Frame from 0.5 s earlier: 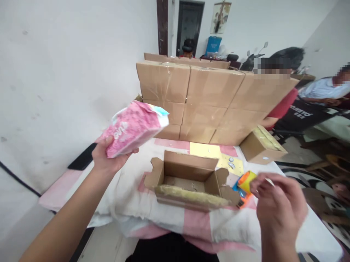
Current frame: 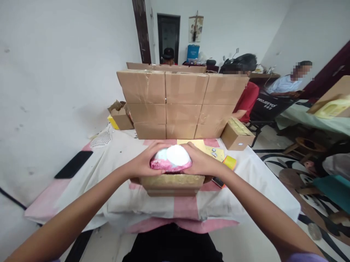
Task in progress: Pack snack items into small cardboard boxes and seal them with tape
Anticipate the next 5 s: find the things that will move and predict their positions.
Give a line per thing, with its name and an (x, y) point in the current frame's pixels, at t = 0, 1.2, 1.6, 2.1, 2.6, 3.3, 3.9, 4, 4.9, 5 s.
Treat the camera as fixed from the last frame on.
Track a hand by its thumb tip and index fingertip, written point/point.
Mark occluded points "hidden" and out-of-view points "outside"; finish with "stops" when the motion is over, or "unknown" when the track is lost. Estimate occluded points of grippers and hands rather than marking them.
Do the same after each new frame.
pink and white soft packet: (171, 159) (176, 172) hidden hidden hidden hidden hidden hidden hidden hidden
small cardboard box with yellowish taped top: (172, 182) (171, 178) (173, 179) (175, 179) (177, 181) (180, 181) (174, 191) stops
orange and blue tape dispenser with yellow tape: (225, 168) (225, 168) (225, 168) (227, 169) (218, 168) (219, 181) (216, 199) (220, 196) hidden hidden
left hand: (163, 169)/(171, 147) (147, 195)/(154, 173) (148, 173)/(143, 157) (171, 183)/(173, 170) (177, 185)/(175, 168) (179, 185)/(179, 171) (221, 235)/(214, 243) (220, 237)/(215, 247) (168, 219)/(168, 219) (154, 213)/(154, 208)
right hand: (182, 170)/(175, 147) (205, 172)/(189, 166) (204, 162)/(198, 151) (222, 171)/(224, 165) (222, 169)/(222, 167) (231, 180)/(224, 175) (238, 218)/(218, 209) (241, 213)/(221, 203) unknown

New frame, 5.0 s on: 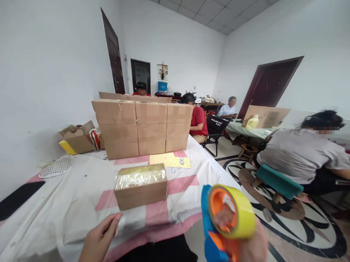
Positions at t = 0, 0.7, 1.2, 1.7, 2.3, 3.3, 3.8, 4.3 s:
small cardboard box with yellowish taped top: (141, 186) (141, 177) (138, 176) (142, 176) (141, 177) (176, 149) (196, 143) (195, 141)
left hand: (125, 213)/(126, 213) (130, 187)/(121, 174) (136, 184)/(126, 171) (144, 181)/(144, 173) (147, 187)/(148, 180) (140, 195)/(137, 184) (143, 197)/(142, 190) (118, 178)/(119, 180)

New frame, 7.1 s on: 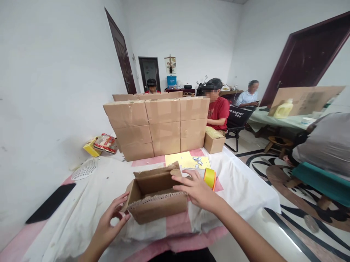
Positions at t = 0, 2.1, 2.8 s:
small cardboard box with torn flaps: (157, 195) hidden (162, 190)
yellow snack box: (92, 148) (82, 149) (135, 180)
left hand: (128, 211)/(127, 200) (57, 168)/(39, 165) (108, 192)/(111, 186)

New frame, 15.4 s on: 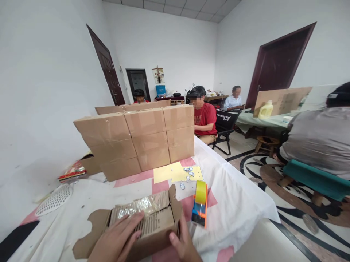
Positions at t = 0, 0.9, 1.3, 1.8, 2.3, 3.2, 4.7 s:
small cardboard box with torn flaps: (137, 226) (139, 229) (137, 226) (141, 227) (142, 222) stops
left hand: (137, 232)/(144, 213) (105, 251)/(115, 240) (143, 233)/(143, 219) (140, 239)/(144, 235) (146, 241)/(147, 221) (119, 211)/(126, 203) (115, 238)/(109, 213)
right hand: (169, 235)/(174, 203) (165, 220)/(167, 199) (165, 219)/(164, 199) (170, 203)/(165, 191) (171, 204)/(167, 192) (172, 205)/(169, 192) (164, 208)/(167, 183)

